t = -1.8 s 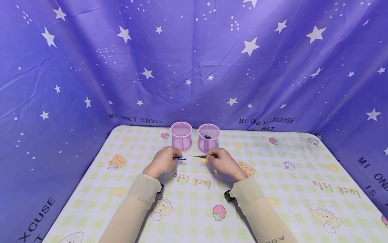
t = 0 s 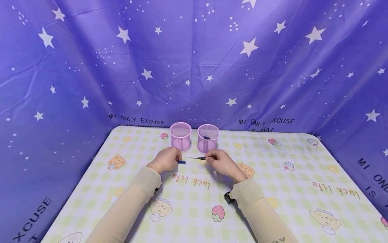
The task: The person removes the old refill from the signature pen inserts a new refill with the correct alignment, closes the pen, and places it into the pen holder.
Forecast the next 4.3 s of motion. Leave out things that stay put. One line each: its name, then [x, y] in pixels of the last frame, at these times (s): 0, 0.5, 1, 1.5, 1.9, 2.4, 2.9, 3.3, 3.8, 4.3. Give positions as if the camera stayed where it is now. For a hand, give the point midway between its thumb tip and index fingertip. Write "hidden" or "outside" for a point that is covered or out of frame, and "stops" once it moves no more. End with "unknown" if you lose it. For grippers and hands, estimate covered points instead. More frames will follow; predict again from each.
left hand: [182, 163] [182, 163] [183, 163] [186, 161] [192, 161] [195, 160] [195, 160] [195, 162] [197, 163] [199, 164]
right hand: [211, 159] [211, 159] [210, 160] [210, 160] [211, 160] [210, 161] [209, 161] [209, 162] [206, 164] [205, 166]

